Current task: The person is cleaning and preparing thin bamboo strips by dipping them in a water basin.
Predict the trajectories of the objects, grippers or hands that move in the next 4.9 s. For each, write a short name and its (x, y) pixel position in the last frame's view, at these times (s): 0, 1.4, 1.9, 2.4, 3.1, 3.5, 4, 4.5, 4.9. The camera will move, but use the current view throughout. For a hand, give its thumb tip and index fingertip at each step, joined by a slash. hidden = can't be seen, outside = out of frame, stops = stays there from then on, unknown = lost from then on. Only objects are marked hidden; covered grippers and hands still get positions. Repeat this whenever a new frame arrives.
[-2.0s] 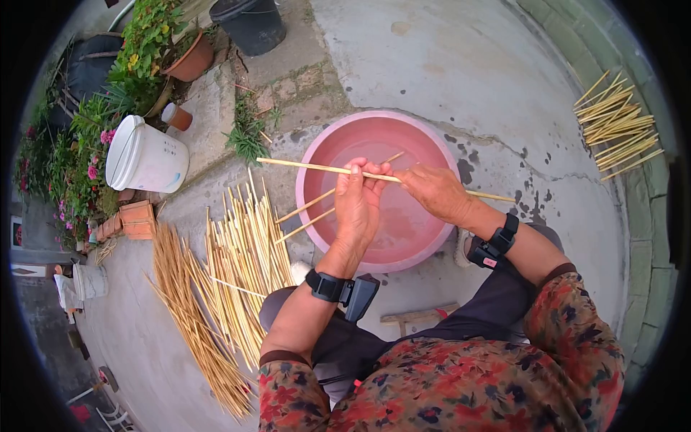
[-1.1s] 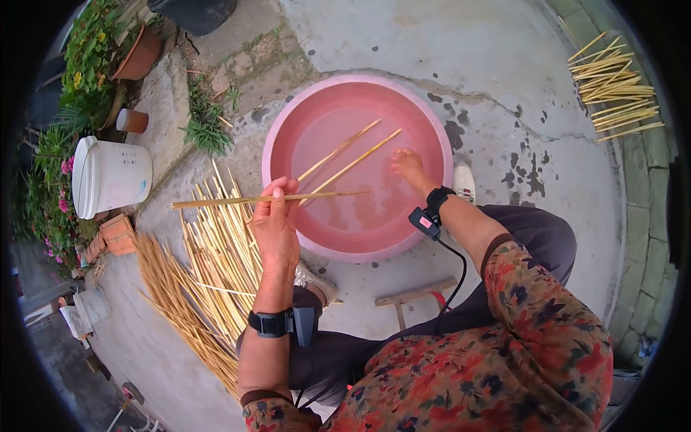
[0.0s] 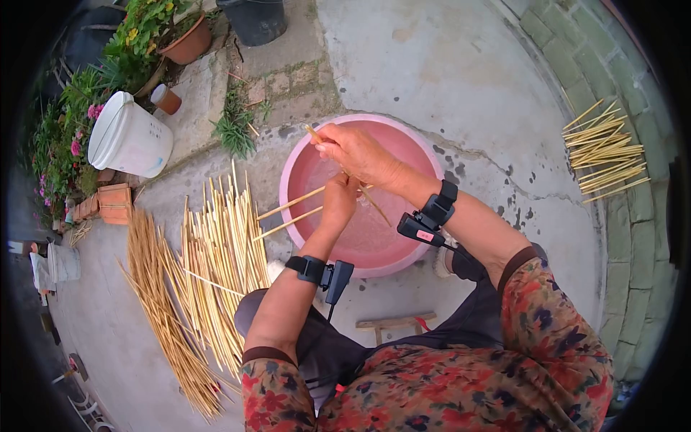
thin yellow bamboo strip: (350, 176) (372, 182) (381, 175) (379, 175) (378, 175) (356, 159) (335, 158) (337, 167) (339, 174)
left hand: (356, 172)/(360, 177) (380, 171)/(386, 157) (388, 159)/(395, 167) (382, 157)/(393, 164) (384, 156)/(393, 165) (342, 135)/(353, 128) (303, 125)/(310, 113) (282, 126)/(290, 110) (282, 130)/(290, 115)
right hand: (325, 144)/(321, 140) (390, 145)/(378, 131) (397, 143)/(382, 131) (393, 137)/(377, 124) (391, 139)/(376, 124) (371, 164)/(359, 150) (350, 179)/(337, 171) (350, 182)/(339, 176) (352, 188)/(339, 184)

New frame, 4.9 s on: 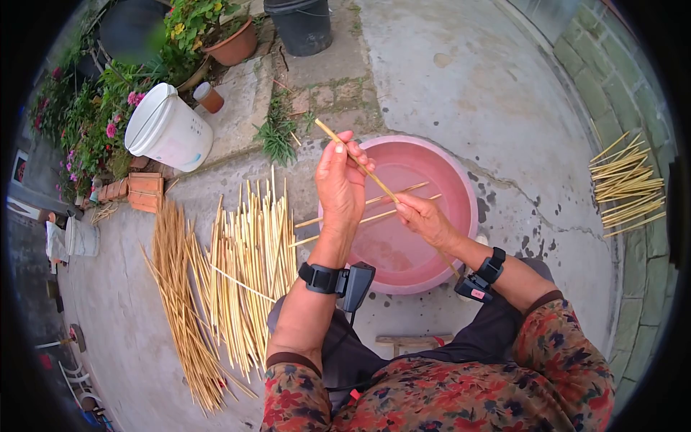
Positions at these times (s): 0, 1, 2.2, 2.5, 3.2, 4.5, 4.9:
thin yellow bamboo strip: (389, 193) (399, 195) (403, 190) (404, 192) (433, 189) (417, 188) (411, 188)
left hand: (342, 146)/(348, 132) (351, 150)/(353, 135) (348, 154)/(351, 140) (351, 156)/(356, 143) (353, 161)/(356, 150) (351, 157)/(356, 140) (351, 155)/(356, 140)
right hand: (398, 207)/(386, 202) (405, 209)/(400, 194) (411, 203)/(405, 186) (413, 202)/(406, 184) (426, 195)/(412, 174) (421, 195)/(411, 181) (421, 199)/(413, 181)

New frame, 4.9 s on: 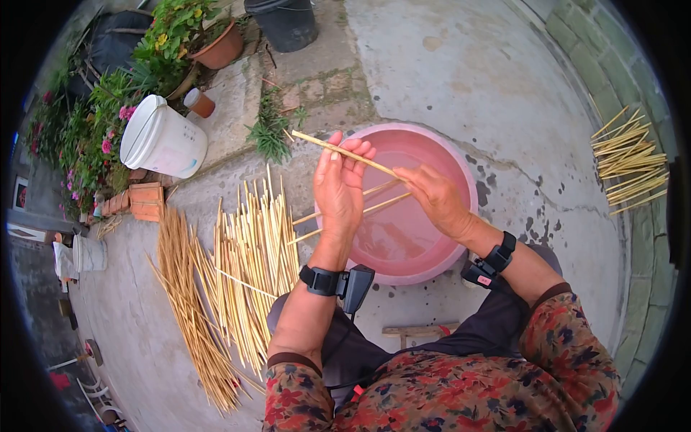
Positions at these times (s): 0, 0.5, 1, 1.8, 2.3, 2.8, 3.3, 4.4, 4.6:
thin yellow bamboo strip: (399, 178) (384, 198) (370, 188) (348, 197) (386, 191) (430, 172) (451, 154) (460, 159) (464, 158)
left hand: (335, 150)/(339, 133) (286, 146)/(302, 141) (337, 156)/(350, 155) (334, 172)/(343, 170) (386, 161)/(390, 157) (410, 201)/(414, 195) (428, 192)/(436, 182) (431, 192)/(437, 184) (433, 194)/(441, 193)
right hand: (412, 189)/(401, 171) (398, 206)/(385, 198) (380, 195)/(376, 194) (399, 186)/(390, 194) (365, 170)/(368, 160) (497, 88)/(484, 96) (453, 147)/(446, 149) (458, 160)/(449, 158) (462, 162)/(449, 159)

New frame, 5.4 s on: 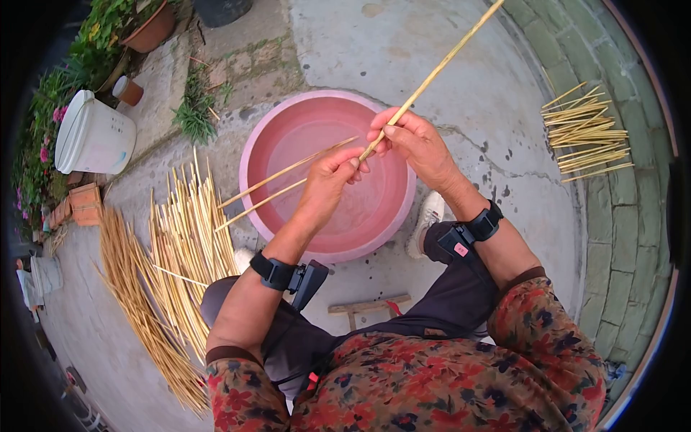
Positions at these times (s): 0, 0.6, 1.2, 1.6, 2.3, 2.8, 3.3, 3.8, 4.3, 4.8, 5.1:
thin yellow bamboo strip: (397, 117) (394, 114) (394, 115) (394, 130) (390, 123) (370, 152) (367, 162) (361, 166) (375, 162) (363, 160) (351, 159)
left hand: (363, 158)/(370, 155) (367, 157)/(369, 157) (365, 153)/(369, 158) (364, 174)/(379, 172) (356, 174)/(365, 168) (353, 173)/(356, 164) (350, 175)/(351, 163) (344, 175)/(349, 163) (345, 181)/(348, 171) (302, 182)/(304, 172) (290, 182)/(293, 172)
right hand: (388, 126)/(373, 127) (378, 132)/(368, 133) (374, 136)/(365, 138) (390, 136)/(378, 135) (373, 148)/(363, 146) (374, 157)/(369, 147) (370, 164)/(371, 158) (368, 163)/(367, 158) (367, 166)/(370, 161) (410, 153)/(404, 149) (443, 141)/(440, 139)

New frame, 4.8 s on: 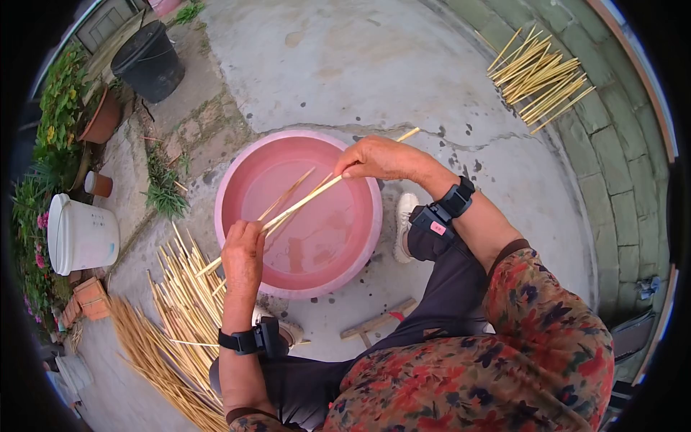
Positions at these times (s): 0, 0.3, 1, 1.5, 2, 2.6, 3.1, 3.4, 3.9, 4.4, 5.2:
thin yellow bamboo strip: (308, 199) (297, 202) (304, 218) (293, 212) (278, 222) (274, 228) (277, 227) (273, 228) (277, 227) (267, 236) (259, 238)
left hand: (262, 236)/(261, 228) (253, 239)/(252, 230) (309, 230)/(305, 222) (288, 225)/(284, 220) (287, 224)/(282, 219) (287, 229)/(281, 225) (287, 226)/(283, 224) (284, 225)/(279, 219) (293, 227)/(288, 221) (308, 217)/(300, 217) (301, 217)/(294, 216)
right hand: (348, 177)/(343, 174) (379, 152)/(376, 150) (332, 207)/(332, 198) (364, 149)/(357, 148) (343, 179)/(339, 176) (329, 194)/(327, 188) (334, 186)/(329, 186) (335, 185)/(331, 184) (328, 198)/(317, 196) (346, 188)/(339, 186) (327, 197)/(323, 195)

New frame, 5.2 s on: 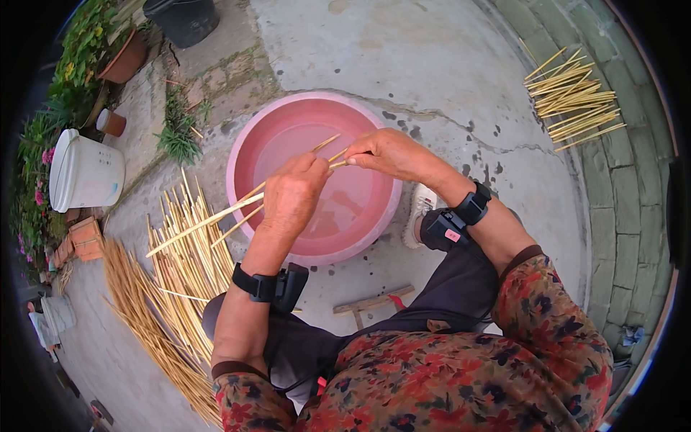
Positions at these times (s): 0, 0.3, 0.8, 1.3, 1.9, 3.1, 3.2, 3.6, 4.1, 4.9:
thin yellow bamboo strip: (276, 191) (281, 191) (291, 183) (277, 189) (279, 193) (236, 196) (232, 190) (250, 197) (272, 187) (304, 185)
left hand: (326, 176)/(319, 174) (328, 177)/(323, 174) (328, 172)/(325, 166) (327, 177)/(321, 173) (327, 182)/(325, 176) (201, 183)/(206, 181) (202, 190)/(207, 186) (239, 195)/(243, 191) (272, 176)/(277, 170) (278, 166)/(278, 149)
right hand: (356, 161)/(352, 159) (350, 166)/(344, 164) (366, 152)/(361, 146) (357, 159)/(349, 157) (345, 175)/(336, 170) (338, 205)/(335, 203) (348, 181)/(345, 178) (329, 172)/(322, 180) (259, 192)/(250, 184) (285, 172)/(282, 166)

